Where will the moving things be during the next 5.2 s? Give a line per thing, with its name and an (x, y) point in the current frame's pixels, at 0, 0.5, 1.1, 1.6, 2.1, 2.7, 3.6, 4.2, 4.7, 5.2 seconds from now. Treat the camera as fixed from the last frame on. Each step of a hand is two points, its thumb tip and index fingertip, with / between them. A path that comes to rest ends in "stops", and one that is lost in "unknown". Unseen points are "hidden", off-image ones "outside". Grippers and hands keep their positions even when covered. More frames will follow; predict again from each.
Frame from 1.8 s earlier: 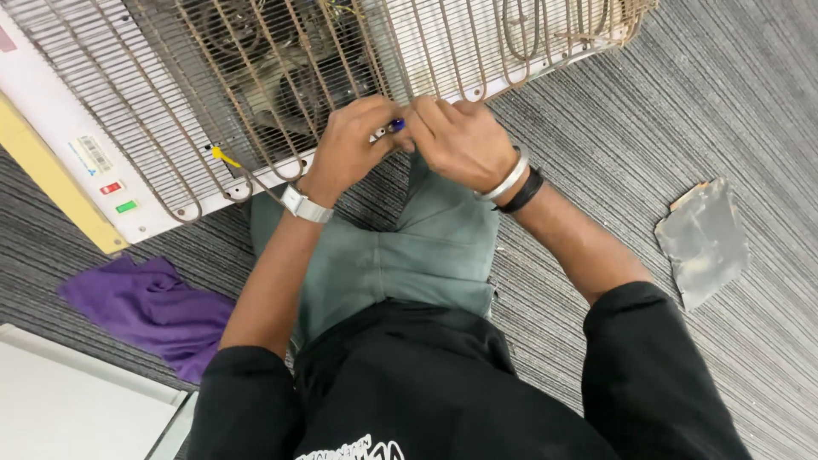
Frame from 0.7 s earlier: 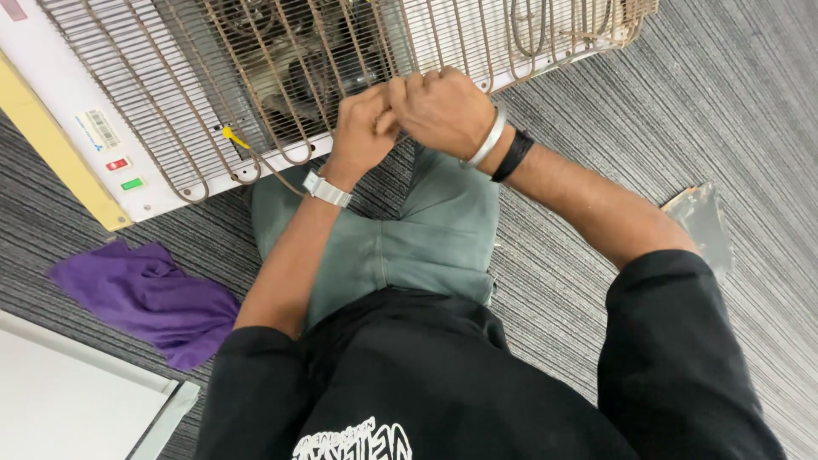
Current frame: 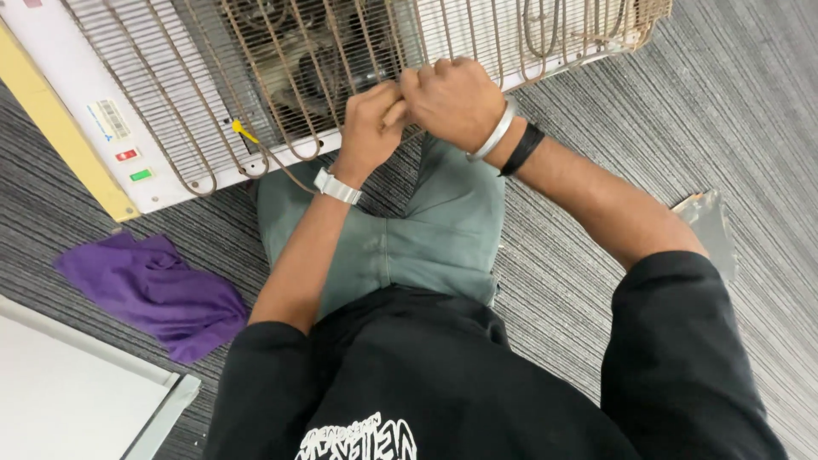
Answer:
blue-handled screwdriver: hidden hidden hidden (401, 106) hidden hidden (471, 82) (475, 114) (484, 117) (478, 103)
left hand: (404, 105)/(404, 96) (416, 119)/(409, 101) (405, 121)/(417, 102) (399, 111)/(405, 89) (402, 107)/(401, 94) (417, 111)/(410, 89) (419, 125)/(400, 115) (424, 123)/(399, 112) (414, 142)/(409, 81) (421, 141)/(418, 97)
right hand: (403, 103)/(424, 91) (399, 112)/(434, 101) (423, 114)/(425, 101) (416, 113)/(418, 96) (397, 105)/(426, 92) (401, 99)/(425, 91) (486, 66)/(496, 79) (490, 105)/(496, 103) (509, 90)/(507, 96) (454, 101)/(462, 101)

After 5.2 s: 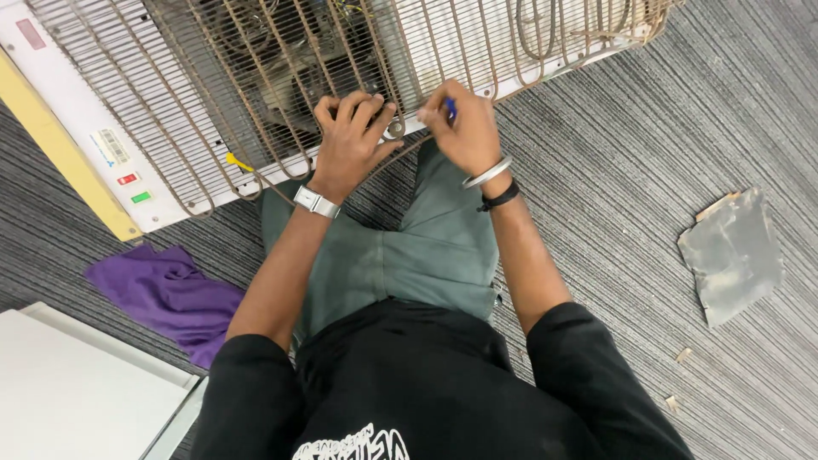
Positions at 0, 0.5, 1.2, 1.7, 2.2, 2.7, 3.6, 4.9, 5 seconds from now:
blue-handled screwdriver: (450, 110) (422, 124) (426, 109) (425, 119) (434, 119) (436, 116) (425, 112) (382, 117) (379, 117)
left hand: (399, 147)/(392, 105) (397, 143)/(381, 116) (390, 136)/(387, 108) (384, 132)/(381, 126) (393, 135)/(386, 110) (391, 136)/(396, 82) (390, 130)/(393, 74) (388, 128)/(381, 122) (387, 129)/(380, 121)
right hand: (426, 109)/(435, 108) (394, 129)/(406, 124) (399, 129)/(412, 126) (405, 126)/(415, 123) (405, 128)/(419, 130) (406, 128)/(418, 126) (422, 88)/(430, 104) (362, 111)/(379, 105) (362, 116)/(379, 108)

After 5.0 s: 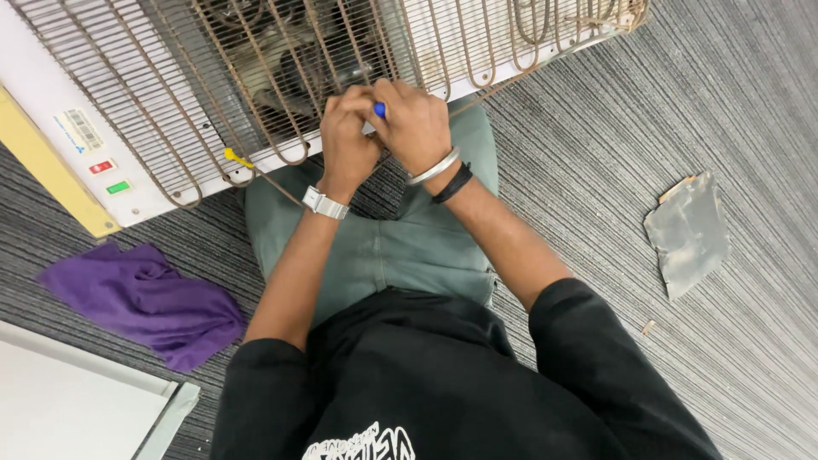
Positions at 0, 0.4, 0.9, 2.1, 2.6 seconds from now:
blue-handled screwdriver: (380, 110) (385, 126) (402, 131) (533, 70) (531, 76)
left hand: (385, 122)/(378, 114) (396, 135)/(390, 109) (398, 131)/(401, 112) (52, 171)/(87, 143) (47, 162)/(84, 129)
right hand: (362, 109)/(379, 101) (367, 136)/(377, 108) (386, 134)/(412, 132) (490, 70)/(537, 39) (492, 73)/(536, 40)

